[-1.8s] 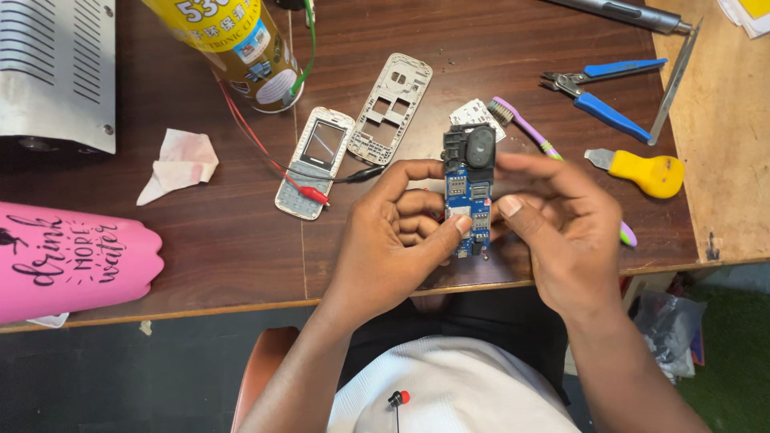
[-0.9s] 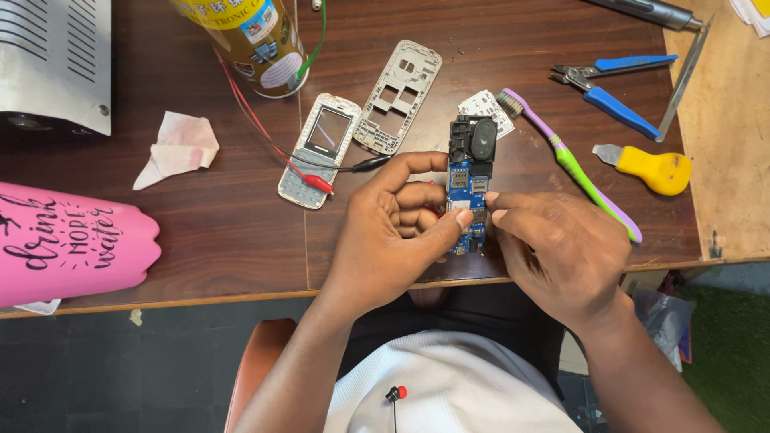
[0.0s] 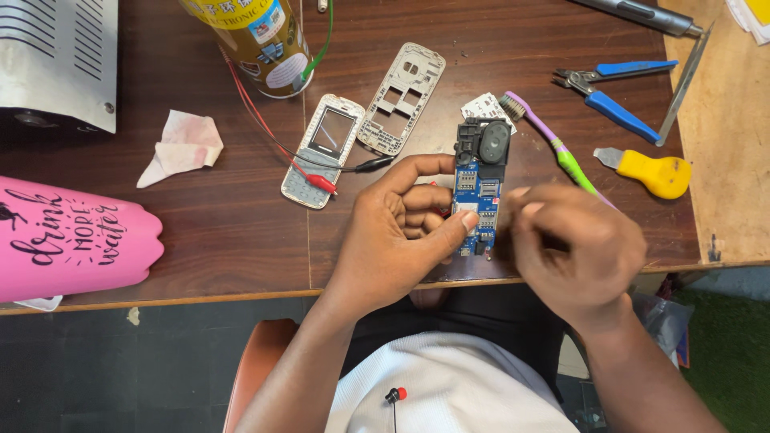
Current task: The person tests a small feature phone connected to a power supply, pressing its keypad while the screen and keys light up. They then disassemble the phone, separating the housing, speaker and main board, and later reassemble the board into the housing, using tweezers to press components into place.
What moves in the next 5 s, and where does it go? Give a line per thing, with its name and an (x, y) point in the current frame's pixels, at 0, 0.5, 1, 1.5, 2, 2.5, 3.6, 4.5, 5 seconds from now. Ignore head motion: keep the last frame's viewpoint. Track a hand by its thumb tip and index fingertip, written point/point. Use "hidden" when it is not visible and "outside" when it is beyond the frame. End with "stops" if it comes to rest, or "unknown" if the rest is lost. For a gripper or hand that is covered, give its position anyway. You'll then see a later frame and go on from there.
blue phone circuit board with screen and speaker: (479, 186) (486, 189) (527, 198) (593, 215) (625, 247) (629, 263) (588, 268) (575, 282) (582, 280)
left hand: (471, 220)/(464, 168) (471, 222)/(470, 170) (494, 232)/(479, 141) (431, 119)/(402, 58) (437, 112)/(413, 34) (572, 233)/(574, 175) (551, 226)/(549, 186) (546, 241)/(558, 197) (548, 234)/(552, 192)
right hand: (516, 201)/(543, 203) (501, 205)/(500, 177) (560, 218)/(519, 167) (660, 238)/(548, 212) (707, 272)/(592, 198) (705, 277)/(571, 212) (649, 279)/(545, 225) (632, 296)/(528, 214) (639, 287)/(531, 222)

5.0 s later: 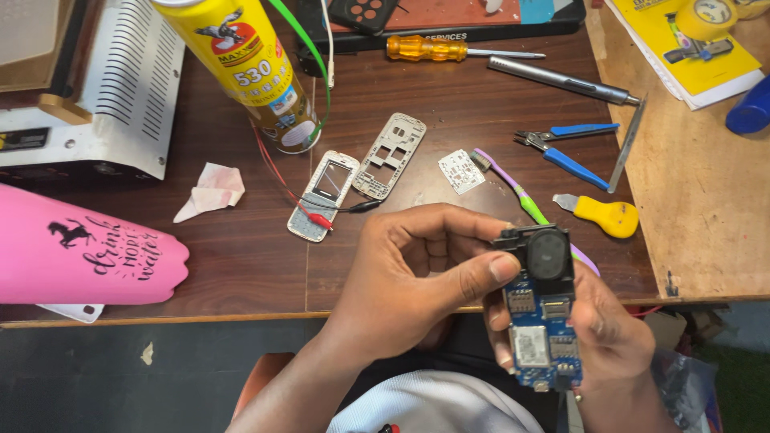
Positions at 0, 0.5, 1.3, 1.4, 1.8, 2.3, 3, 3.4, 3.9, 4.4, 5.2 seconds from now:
blue phone circuit board with screen and speaker: (543, 308) (614, 313) (616, 272) (612, 273) (605, 271) (611, 265) (626, 260) (622, 262) (620, 261) stops
gray phone rear housing frame: (390, 156) (390, 156) (441, 233) (438, 236) (433, 249) (456, 252) (471, 252) (478, 260) (478, 263) (480, 277) (461, 311)
left hand: (501, 262)/(508, 228) (423, 172)/(385, 112) (423, 199)/(462, 175) (399, 192)/(460, 171) (385, 206)/(466, 203) (486, 282)/(415, 205) (506, 298)/(483, 241) (522, 312)/(516, 263) (509, 310)/(504, 292) (511, 330)/(478, 291) (405, 280)/(479, 211)
right hand: (597, 316)/(507, 259) (651, 317)/(544, 279) (670, 287)/(595, 230) (672, 288)/(597, 232) (662, 287)/(592, 235) (676, 285)/(600, 242) (688, 275)/(605, 242) (686, 272)/(604, 240) (684, 273)/(603, 237) (687, 273)/(601, 241) (675, 267)/(597, 243)

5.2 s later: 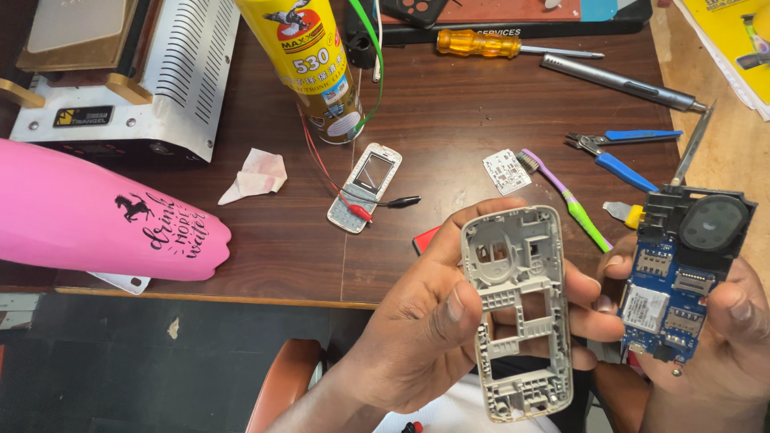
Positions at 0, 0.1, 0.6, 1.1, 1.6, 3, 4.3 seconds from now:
blue phone circuit board with screen and speaker: (679, 274) (678, 274) (591, 245) (513, 244) stops
gray phone rear housing frame: (520, 314) (519, 314) (515, 316) (507, 314) (497, 319) (463, 258) (426, 208)
purple and green toothbrush: (576, 209) (576, 209) (576, 209) (576, 209) (576, 209) (590, 266) (516, 303)
left hand: (457, 278)/(528, 213) (459, 277)/(527, 223) (452, 282)/(524, 209) (439, 299)/(508, 246) (452, 331)/(514, 275) (428, 241)/(489, 244) (368, 197)/(442, 163)
right hand: (735, 288)/(644, 256) (735, 288)/(644, 257) (603, 276)/(603, 245) (557, 237)/(560, 213) (628, 185)/(637, 170) (643, 303)/(597, 253) (531, 328)/(520, 306)

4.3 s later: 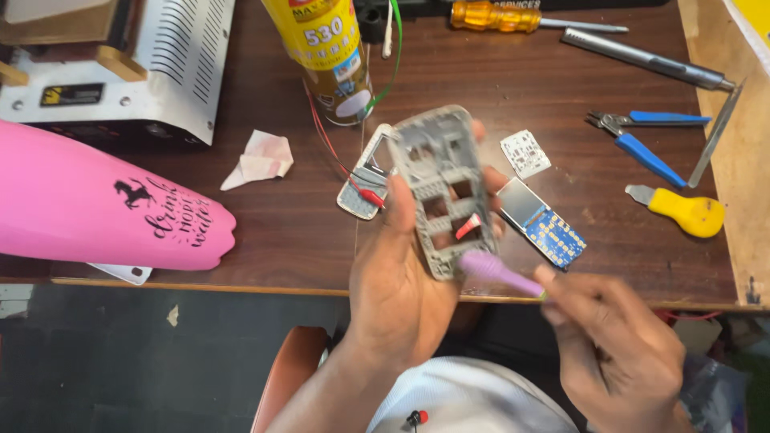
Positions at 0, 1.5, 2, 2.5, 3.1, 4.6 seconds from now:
gray phone rear housing frame: (444, 192) (470, 242) (475, 252) (473, 255) (474, 260) (479, 271)
purple and green toothbrush: (539, 291) (532, 280) (574, 195) (559, 205) (588, 153) (569, 220)
left hand: (384, 181)/(460, 144) (393, 194)/(497, 190) (388, 202)/(504, 214) (373, 200)/(496, 206) (363, 215)/(497, 220) (393, 230)/(498, 236)
right hand: (544, 314)/(535, 292) (536, 295)/(508, 281) (604, 282)/(573, 252) (604, 249)/(560, 236) (582, 224)/(544, 201) (612, 224)/(598, 199)

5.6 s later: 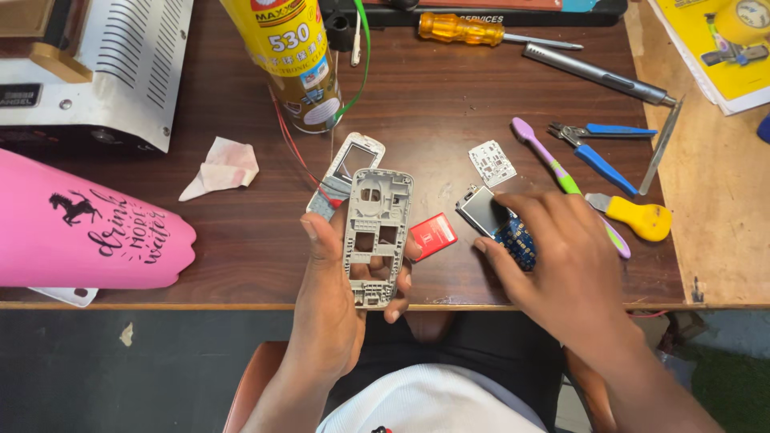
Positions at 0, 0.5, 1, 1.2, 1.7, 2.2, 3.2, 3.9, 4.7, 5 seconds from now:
blue phone circuit board with screen and speaker: (499, 229) (559, 217) (557, 239) (559, 245) (512, 284) (532, 295) (519, 328) (517, 296) (482, 276) (482, 280)
gray phone rear housing frame: (377, 238) (389, 239) (420, 260) (434, 257) (463, 270) (432, 266) (430, 279) (441, 264) (462, 268) (459, 273)
left hand: (300, 226)/(387, 206) (345, 224)/(406, 225) (414, 257)/(433, 213) (433, 268)/(445, 220) (464, 289)/(465, 225) (468, 275)/(472, 239) (482, 299)/(476, 273) (393, 232)/(475, 221) (435, 271)/(478, 215) (430, 271)/(478, 218)
right hand: (493, 244)/(510, 205) (592, 204)/(546, 180) (606, 227)/(544, 199) (609, 239)/(544, 202) (539, 300)/(530, 254) (581, 285)/(503, 247) (567, 322)/(499, 284) (563, 296)/(516, 261) (466, 297)/(506, 256) (464, 299)/(501, 259)

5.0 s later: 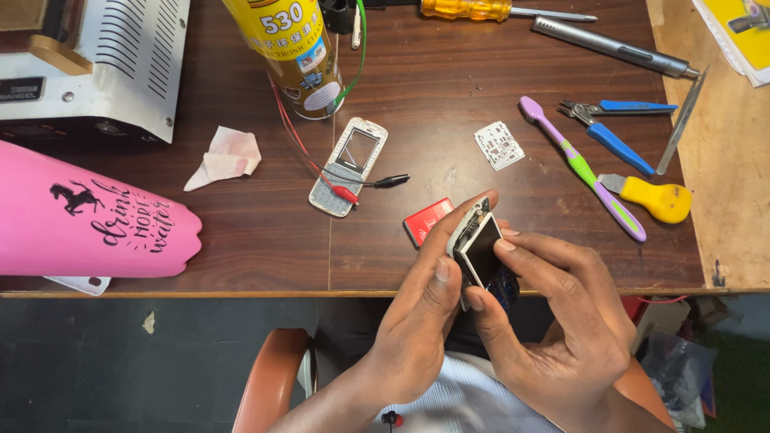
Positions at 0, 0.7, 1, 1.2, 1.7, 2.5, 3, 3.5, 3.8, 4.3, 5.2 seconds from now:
blue phone circuit board with screen and speaker: (488, 266) (487, 265) (474, 262) (456, 262) (463, 274) (454, 265) (452, 275) (489, 303) (486, 317) (484, 326) (492, 327)
gray phone rear housing frame: (464, 259) (473, 266) (468, 262) (452, 259) (459, 271) (449, 263) (447, 273) (479, 298) (480, 308) (480, 319) (489, 323)
left hand: (433, 257)/(484, 203) (434, 256)/(498, 206) (460, 247)/(486, 201) (434, 241)/(469, 200) (431, 241)/(448, 201) (415, 238)/(433, 200) (420, 246)/(441, 217) (483, 291)/(475, 268) (488, 294)/(484, 270) (492, 300)/(488, 274) (499, 294)/(491, 260)
right hand: (470, 285)/(508, 244) (455, 284)/(504, 233) (477, 298)/(513, 238) (517, 283)/(518, 246) (504, 304)/(489, 284) (476, 305)/(486, 280) (473, 312)/(481, 286) (524, 278)/(516, 243) (517, 287)/(507, 257) (518, 295)/(511, 277) (523, 280)/(516, 269)

